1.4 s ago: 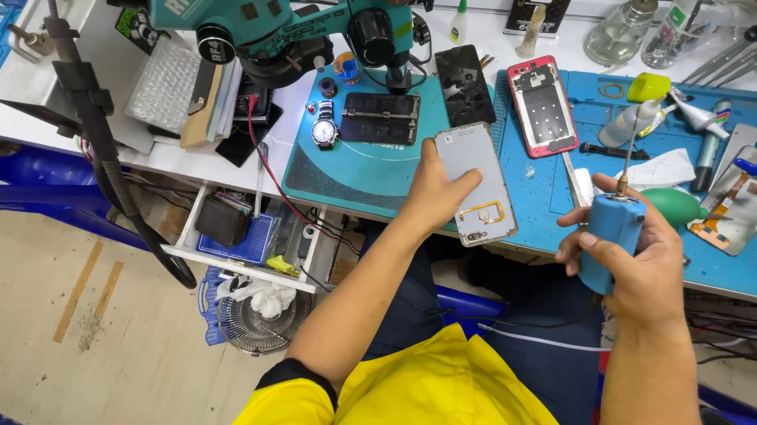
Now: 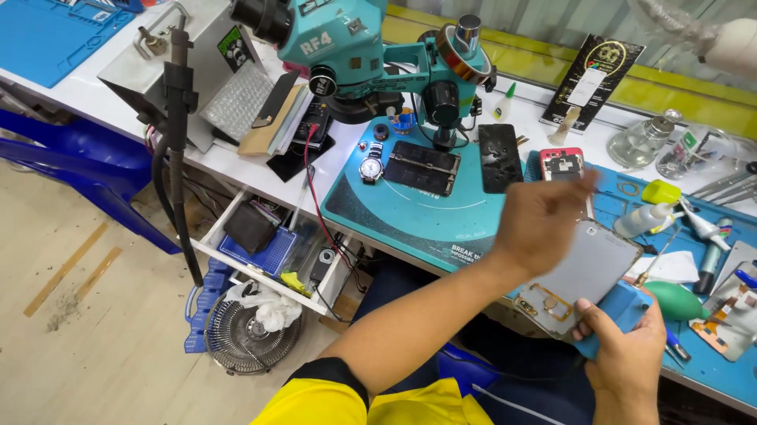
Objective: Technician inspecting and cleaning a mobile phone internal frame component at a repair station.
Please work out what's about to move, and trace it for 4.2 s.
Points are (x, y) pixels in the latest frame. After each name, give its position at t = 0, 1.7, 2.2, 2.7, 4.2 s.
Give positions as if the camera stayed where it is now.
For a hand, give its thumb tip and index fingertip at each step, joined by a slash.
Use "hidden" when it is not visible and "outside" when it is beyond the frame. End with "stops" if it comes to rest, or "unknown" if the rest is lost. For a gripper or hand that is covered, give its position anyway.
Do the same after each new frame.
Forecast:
gray phone back cover: (580, 279) (523, 270) (535, 264) (519, 262) (501, 259)
blue rotary glue remover tool: (615, 316) hidden hidden hidden (536, 285)
left hand: (592, 178)/(565, 229) (519, 212)/(512, 234) (521, 206)/(548, 238) (494, 204)/(527, 225) (500, 211)/(495, 239)

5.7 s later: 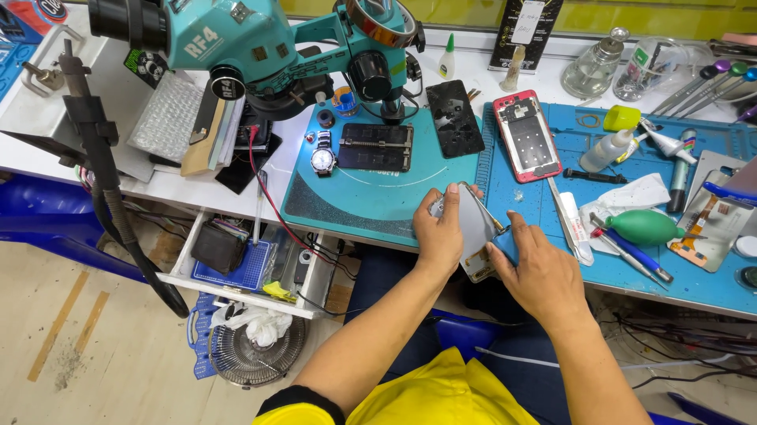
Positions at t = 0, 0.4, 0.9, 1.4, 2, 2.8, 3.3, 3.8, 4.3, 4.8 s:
gray phone back cover: (471, 233) (471, 231) (472, 226) (458, 226) (449, 235) (454, 233) (457, 233) (487, 274) (503, 223) (459, 214)
blue rotary glue remover tool: (509, 247) (506, 244) (532, 243) (497, 246) (488, 245) (489, 245) (504, 243) (537, 243) (565, 242) (536, 243)
left hand: (455, 182)/(462, 208) (456, 182)/(462, 209) (447, 172)/(453, 196) (429, 180)/(430, 192) (434, 186)/(435, 222) (434, 186)/(435, 220) (436, 183)/(438, 217) (474, 208)/(492, 232) (477, 195)/(486, 191) (482, 214)/(478, 206)
right hand: (488, 247)/(509, 215) (486, 247)/(509, 215) (512, 237)/(536, 206) (480, 249)/(502, 202) (467, 243)/(490, 209) (468, 245)/(491, 209) (481, 236)/(505, 205) (509, 245)/(525, 212) (548, 214)/(571, 205) (512, 226)/(535, 208)

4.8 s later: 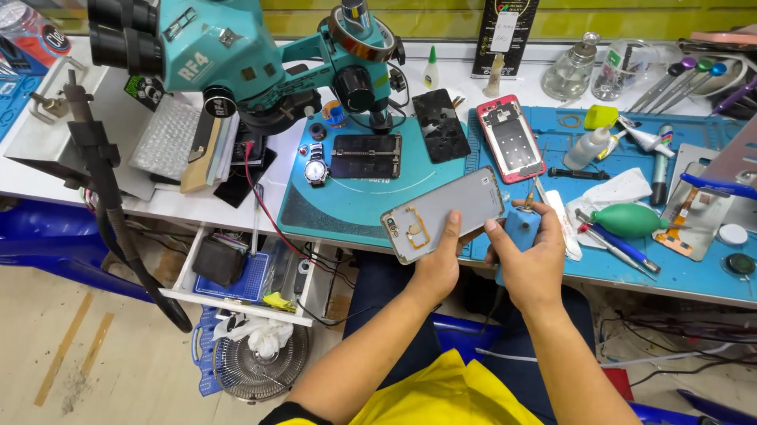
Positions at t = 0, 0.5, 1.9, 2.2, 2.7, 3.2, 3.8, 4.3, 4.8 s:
gray phone back cover: (444, 215) (433, 216) (404, 212) (405, 214) (406, 214) (403, 212) (408, 215) stops
blue rotary glue remover tool: (518, 238) (505, 239) (484, 252) (483, 252) (481, 252) (484, 249) (480, 243) (486, 239) (479, 247)
left hand: (463, 213)/(461, 206) (474, 213)/(473, 207) (427, 194)/(425, 184) (426, 194)/(421, 184) (427, 196)/(424, 191) (426, 194)/(418, 186) (437, 196)/(438, 198) (438, 196)/(442, 194) (439, 201)/(436, 200)
right hand: (494, 223)/(515, 206) (480, 238)/(505, 210) (466, 252)/(487, 214) (465, 252)/(486, 215) (463, 250)/(486, 213) (467, 248)/(493, 209) (463, 241)/(483, 204) (466, 234)/(493, 203) (463, 243)/(483, 205)

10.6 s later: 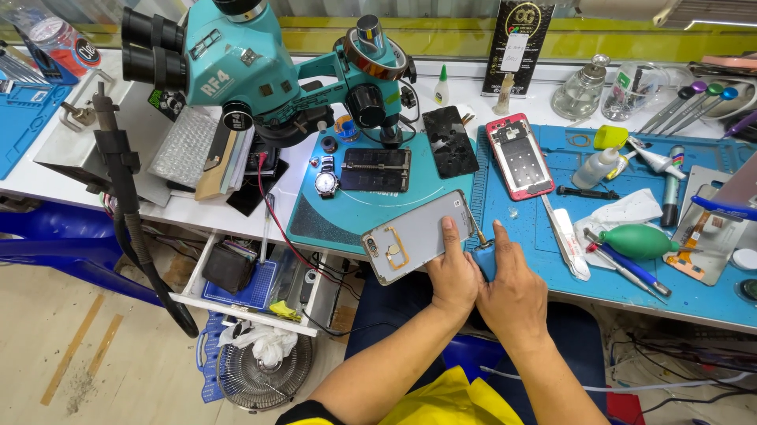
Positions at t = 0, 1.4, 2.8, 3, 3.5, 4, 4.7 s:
gray phone back cover: (418, 236) (414, 200) (429, 213) (458, 227) (525, 215) (557, 213) (562, 218)
blue rotary glue remover tool: (486, 263) (506, 260) (521, 267) (529, 265) (592, 267) (627, 276) (633, 281)
left hand: (447, 221)/(451, 220) (446, 208)/(459, 193) (447, 208)/(463, 185) (501, 239)/(512, 217) (392, 226)/(362, 198) (460, 230)/(428, 190) (504, 236)/(474, 192)
right hand: (468, 258)/(494, 222) (486, 260)/(508, 228) (501, 245)/(513, 230) (508, 243)/(532, 225) (575, 240)/(604, 234) (606, 247)/(643, 240) (617, 253)/(658, 247)

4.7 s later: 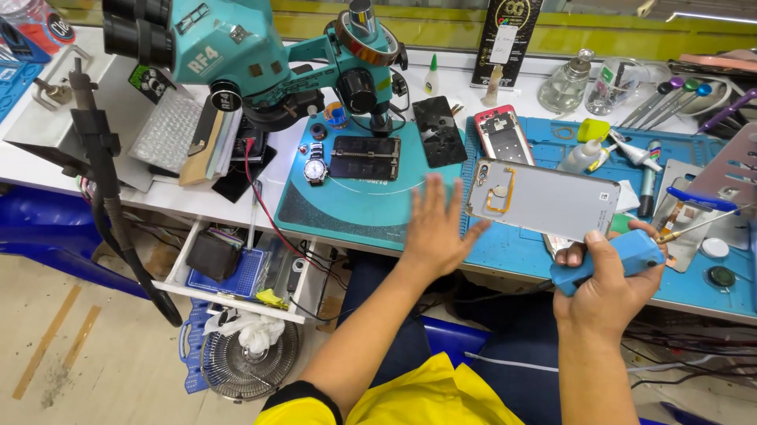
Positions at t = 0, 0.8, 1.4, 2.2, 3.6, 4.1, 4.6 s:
gray phone back cover: (543, 201) (530, 194) (408, 167) (435, 185) (455, 194) (510, 164) (544, 146)
blue rotary glue remover tool: (607, 261) (592, 254) (513, 229) (485, 230) (514, 239) hidden hidden
left hand: (487, 220)/(459, 177) (505, 236)/(486, 228) (413, 172)/(438, 181) (431, 192)/(452, 179) (458, 203)/(470, 221) (408, 180)/(401, 221) (483, 222)/(465, 232)
right hand: (593, 234)/(630, 228) (577, 226)/(610, 220) (499, 203)/(511, 191) (461, 239)/(496, 195) (495, 211)/(514, 203) unknown

